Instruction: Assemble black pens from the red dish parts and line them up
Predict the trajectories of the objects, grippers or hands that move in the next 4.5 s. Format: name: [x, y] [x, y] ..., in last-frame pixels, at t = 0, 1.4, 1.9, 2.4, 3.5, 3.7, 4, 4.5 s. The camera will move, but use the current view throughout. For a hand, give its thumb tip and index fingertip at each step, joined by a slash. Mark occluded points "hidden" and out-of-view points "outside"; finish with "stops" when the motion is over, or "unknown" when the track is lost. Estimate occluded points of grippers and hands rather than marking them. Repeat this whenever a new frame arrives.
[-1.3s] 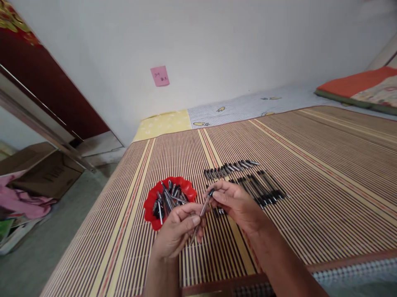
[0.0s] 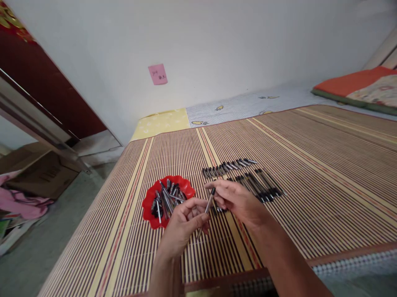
clear pen barrel with black end: [207, 208] [120, 208] [119, 208] [122, 206] [130, 202] [135, 199] [153, 196] [169, 195]
black pen grip with tip: hidden hidden hidden hidden [167, 199] [168, 202] [184, 198] [197, 194]
left hand: [210, 215]/[211, 207] [121, 208]/[119, 208] [122, 210]/[118, 207] [123, 207]/[121, 205] [132, 203]/[128, 199] [138, 199]/[133, 198] [155, 195]/[150, 193] [171, 193]/[166, 192]
right hand: [214, 187]/[207, 190] [184, 200]/[180, 201] [161, 212]/[158, 213] [154, 212]/[154, 208] [167, 203]/[165, 201] [166, 206]/[167, 203] [185, 201]/[183, 196] [196, 196]/[196, 192]

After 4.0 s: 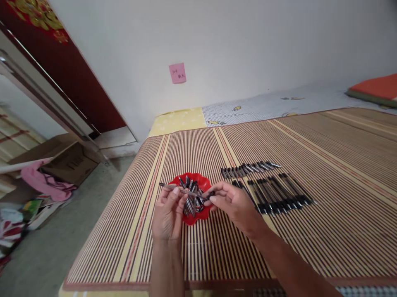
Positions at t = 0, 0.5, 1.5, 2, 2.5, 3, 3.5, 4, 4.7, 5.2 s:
clear pen barrel with black end: [177, 189] [193, 190] [200, 191] [201, 192] [193, 195] [184, 197] [185, 199] [180, 204] [184, 208] [189, 200]
black pen grip with tip: [209, 195] [225, 191] [223, 195] [220, 195] [212, 205] [201, 210] [201, 213] [193, 220] [194, 227] [211, 212]
left hand: [180, 189]/[174, 186] [196, 188]/[189, 186] [207, 190]/[199, 188] [205, 190]/[197, 188] [198, 195]/[192, 189] [190, 199]/[187, 189] [190, 201]/[187, 186] [184, 206]/[184, 190] [189, 210]/[188, 198] [179, 196]/[174, 189]
right hand: [210, 198]/[207, 193] [222, 193]/[221, 190] [221, 198]/[219, 197] [218, 200]/[214, 193] [210, 210]/[206, 210] [200, 217]/[198, 216] [199, 219]/[196, 218] [196, 225]/[193, 226] [193, 235]/[194, 234] [207, 218]/[208, 215]

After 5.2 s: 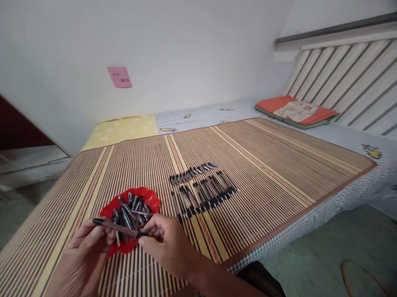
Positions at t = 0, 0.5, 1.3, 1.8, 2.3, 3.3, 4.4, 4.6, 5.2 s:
clear pen barrel with black end: [121, 229] [169, 202] [234, 177] [232, 180] [229, 185] stops
black pen grip with tip: [143, 235] [188, 188] hidden hidden hidden [234, 193] stops
clear pen barrel with black section: hidden hidden hidden hidden hidden hidden hidden [133, 217] [121, 227]
left hand: [107, 227]/[101, 220] [158, 217]/[153, 204] [113, 214]/[113, 209] [95, 216]/[96, 213] [59, 235]/[59, 244] [38, 256]/[46, 267] [64, 243]/[64, 245] [64, 239]/[68, 240] [110, 223]/[114, 219]
right hand: [140, 243]/[141, 240] [188, 186]/[184, 187] [227, 173]/[229, 174] unknown

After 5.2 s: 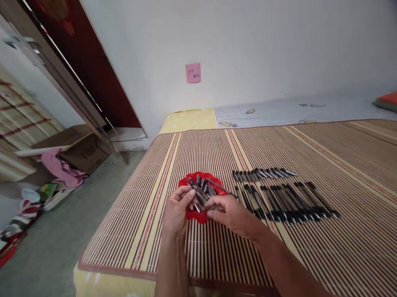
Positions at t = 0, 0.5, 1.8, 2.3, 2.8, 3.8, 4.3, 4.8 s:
clear pen barrel with black section: [202, 196] [221, 188] [216, 191] [215, 194] [213, 195] [225, 189] [225, 190] [227, 224]
thin black ink refill: [195, 191] [178, 188] [189, 190] [191, 187] [188, 191] [195, 192] [196, 191] hidden
left hand: [197, 190]/[195, 188] [180, 186]/[175, 188] [188, 186]/[186, 184] [197, 189]/[196, 184] [199, 189]/[197, 185] [196, 189]/[194, 185] [199, 188]/[192, 183] [227, 214]/[229, 214]
right hand: [208, 215]/[203, 214] [229, 205]/[226, 208] [233, 197]/[230, 200] [231, 201]/[227, 203] [229, 203]/[225, 205] [240, 194]/[236, 194] [241, 194]/[237, 194] [243, 208]/[240, 206]

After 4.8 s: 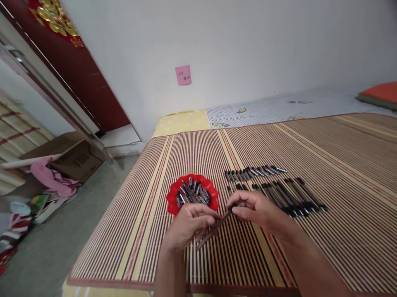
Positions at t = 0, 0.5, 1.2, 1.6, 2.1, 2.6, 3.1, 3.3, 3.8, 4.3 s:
clear pen barrel with black section: [216, 227] [219, 223] [226, 221] [220, 219] [222, 224] [218, 220] [219, 220] [218, 214] [230, 212] [221, 205]
left hand: [215, 216]/[218, 216] [225, 224]/[223, 219] [228, 223]/[233, 216] [224, 215]/[227, 209] [225, 214]/[228, 210] [223, 206]/[227, 196] [223, 210]/[229, 197] [222, 205]/[229, 198] [229, 203]/[236, 198] [216, 202]/[221, 203]
right hand: [231, 210]/[229, 208] [235, 193]/[230, 197] [248, 179]/[244, 178] [233, 189]/[222, 191] [230, 192]/[223, 194] [230, 191]/[223, 190] [238, 190]/[235, 193] [236, 191]/[233, 196] [239, 188]/[234, 192] [235, 189]/[228, 198]

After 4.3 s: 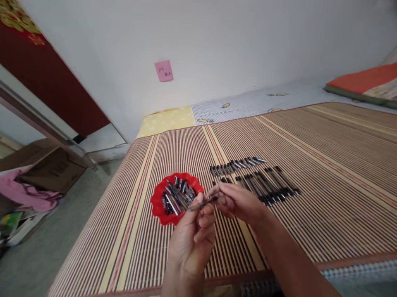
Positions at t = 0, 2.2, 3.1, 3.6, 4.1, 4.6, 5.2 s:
clear pen barrel with black section: [203, 203] [131, 201] [137, 199] [136, 200] [137, 200] [142, 197] [178, 193]
thin black ink refill: hidden [151, 219] [154, 218] [154, 218] [154, 218] [157, 217] [188, 212]
small pen tip section: hidden hidden hidden hidden hidden [188, 201] [205, 195]
left hand: [199, 200]/[201, 201] [129, 198]/[130, 200] [136, 195]/[136, 198] [135, 195]/[135, 198] [136, 195]/[137, 198] [144, 193]/[143, 196] [183, 189]/[179, 190]

